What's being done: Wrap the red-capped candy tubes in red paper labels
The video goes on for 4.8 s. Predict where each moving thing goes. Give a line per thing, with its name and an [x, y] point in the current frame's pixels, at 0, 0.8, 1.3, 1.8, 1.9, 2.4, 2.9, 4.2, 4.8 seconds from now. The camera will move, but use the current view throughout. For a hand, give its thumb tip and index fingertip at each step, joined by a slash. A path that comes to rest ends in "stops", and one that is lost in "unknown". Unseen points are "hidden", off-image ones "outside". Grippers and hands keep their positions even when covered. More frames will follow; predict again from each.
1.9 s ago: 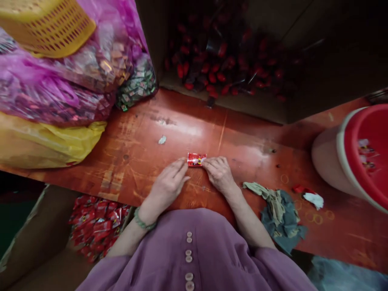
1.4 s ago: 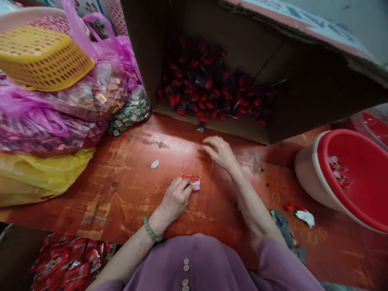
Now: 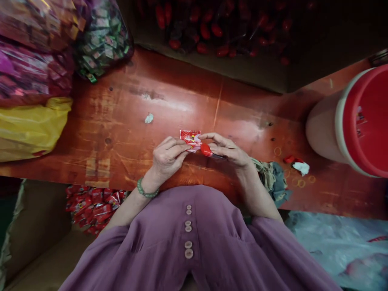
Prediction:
red-capped candy tube: [211, 151] [211, 158] [204, 158] [203, 158] [202, 157] [202, 158] [194, 148] [181, 147] [173, 146]
red paper label: [192, 145] [193, 153] [189, 158] [190, 157] [190, 157] [189, 156] [181, 145] [162, 137] [162, 142]
left hand: [190, 149]/[191, 148] [191, 156]/[192, 154] [191, 160]/[195, 156] [194, 160]/[196, 157] [194, 159]/[196, 156] [193, 161]/[195, 157] [190, 159]/[180, 136] [177, 142]/[176, 145] [170, 145]/[171, 146]
right hand: [210, 150]/[199, 140] [208, 156]/[193, 148] [201, 155]/[192, 154] [196, 153]/[190, 152] [195, 151]/[191, 151] [198, 153]/[188, 151] [192, 146]/[187, 142] [179, 154]/[179, 143] [172, 155]/[177, 145]

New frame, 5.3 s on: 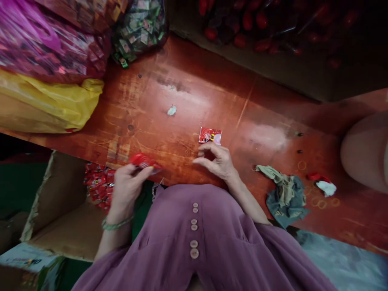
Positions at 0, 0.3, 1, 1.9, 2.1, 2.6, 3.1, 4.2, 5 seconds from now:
red-capped candy tube: hidden hidden hidden hidden [213, 61] [206, 98] [205, 108] stops
bunch of red-capped candy tubes: hidden hidden [222, 2] [215, 42] [216, 57] [210, 76] [223, 82] stops
left hand: [153, 168]/[151, 167] [121, 178]/[109, 162] [209, 141]/[214, 139] [215, 141]/[217, 143] [214, 140]/[216, 143] [218, 141]/[219, 142] stops
right hand: [192, 161]/[196, 152] [212, 147]/[212, 137] [216, 96]/[215, 90] [196, 15]/[193, 5] [202, 32]/[199, 21] [209, 77]/[204, 61] [240, 130]/[242, 118] [251, 127]/[247, 131] [301, 128]/[299, 130]

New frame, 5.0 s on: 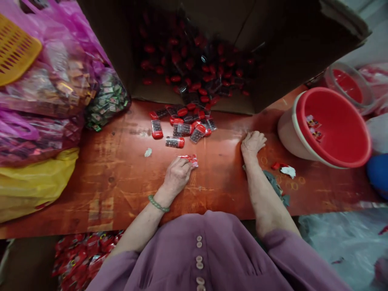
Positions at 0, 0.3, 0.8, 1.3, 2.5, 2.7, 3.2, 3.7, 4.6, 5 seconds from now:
red-capped candy tube: [175, 142] [175, 142] [170, 142] hidden [191, 176] [193, 176] [196, 175] [195, 177] [193, 177] [189, 176]
red paper label: hidden [188, 161] [188, 164] [181, 172] [178, 185] [179, 184] [175, 180] [174, 178] [177, 173] [171, 175]
left hand: [194, 165]/[193, 166] [194, 165]/[195, 164] [190, 167]/[191, 167] [183, 178]/[181, 176] [186, 185]/[186, 183] [188, 184]/[189, 177] [179, 184]/[183, 181] [185, 180]/[184, 182] [186, 176]/[186, 177] [182, 175]/[180, 173]
right hand: [248, 134]/[248, 136] [246, 134]/[248, 136] [173, 140]/[167, 140] unknown

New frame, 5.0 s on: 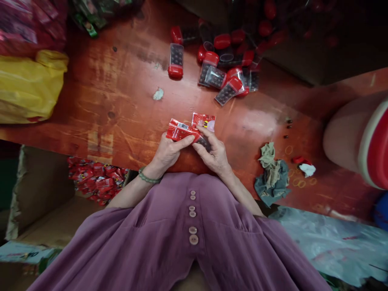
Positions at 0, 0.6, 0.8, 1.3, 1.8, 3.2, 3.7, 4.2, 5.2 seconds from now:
red-capped candy tube: [201, 139] [201, 140] [199, 137] [199, 139] [197, 133] [85, 182] hidden hidden hidden
red paper label: [182, 131] [183, 130] [181, 126] [179, 125] [179, 120] [77, 182] hidden hidden hidden
red-capped candy tube: [229, 91] [229, 91] [229, 91] [229, 91] [229, 91] [229, 91] [229, 91] [230, 103] [235, 133]
left hand: [195, 135]/[193, 133] [196, 134]/[194, 134] [193, 133]/[191, 131] [196, 133]/[192, 132] [196, 133]/[194, 134] [97, 189]/[91, 186] [198, 134]/[203, 122] [204, 128]/[203, 130] [203, 127]/[206, 129]
right hand: [194, 144]/[195, 126] [192, 146]/[190, 127] [191, 143]/[190, 126] [195, 144]/[196, 129] [194, 138]/[197, 127] [194, 141]/[195, 133] [210, 130]/[203, 127] unknown

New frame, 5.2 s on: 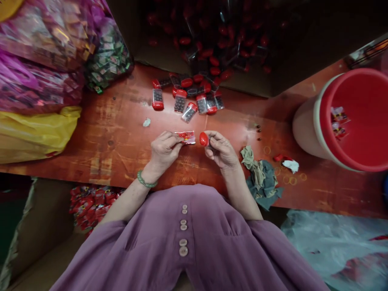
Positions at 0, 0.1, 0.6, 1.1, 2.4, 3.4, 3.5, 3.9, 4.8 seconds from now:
red-capped candy tube: [206, 140] [205, 145] [204, 154] [201, 158] [194, 157] [181, 155] [181, 154] [174, 147] [166, 155]
red paper label: [186, 138] [187, 141] [187, 152] [186, 153] [183, 156] [162, 149] [161, 147] [160, 142] [155, 147]
left hand: [181, 140]/[184, 141] [181, 143]/[186, 144] [180, 153]/[187, 153] [179, 153]/[184, 155] [184, 160]/[190, 157] [171, 150]/[173, 157] [171, 149]/[173, 157] [167, 143]/[170, 151] [163, 151]/[166, 154]
right hand: [209, 138]/[205, 133] [209, 143]/[203, 139] [203, 151]/[197, 148] [200, 154]/[193, 149] [189, 153]/[185, 149] [177, 157]/[173, 149] [176, 156]/[173, 148] [171, 152]/[169, 140] [166, 163]/[167, 152]

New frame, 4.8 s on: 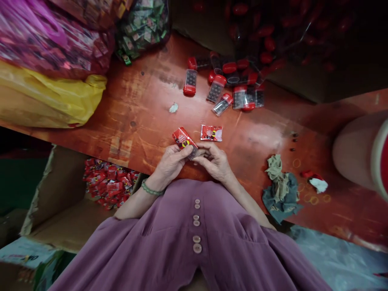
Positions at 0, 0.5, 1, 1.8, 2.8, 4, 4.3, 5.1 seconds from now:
red-capped candy tube: [194, 150] [166, 166] hidden hidden hidden hidden hidden hidden
red paper label: [184, 140] [156, 161] hidden hidden hidden hidden hidden hidden
red-capped candy tube: [223, 103] [223, 103] [223, 103] [223, 103] [228, 133] [225, 158] [223, 157] [211, 148]
red paper label: hidden hidden hidden [213, 133] [214, 132] [210, 156] [207, 155] [194, 135]
left hand: [194, 146]/[194, 149] [172, 168]/[172, 165] [133, 168]/[122, 159] [216, 138]/[212, 141] [213, 133]/[212, 136] [206, 156]/[213, 156] [209, 157]/[214, 155] [205, 144]/[206, 145]
right hand: [192, 159]/[193, 146] [175, 172]/[175, 165] [216, 141]/[212, 134] [219, 108]/[229, 101] [228, 137]/[224, 126] [225, 155]/[213, 150] [221, 154]/[212, 148] [209, 153]/[206, 138]

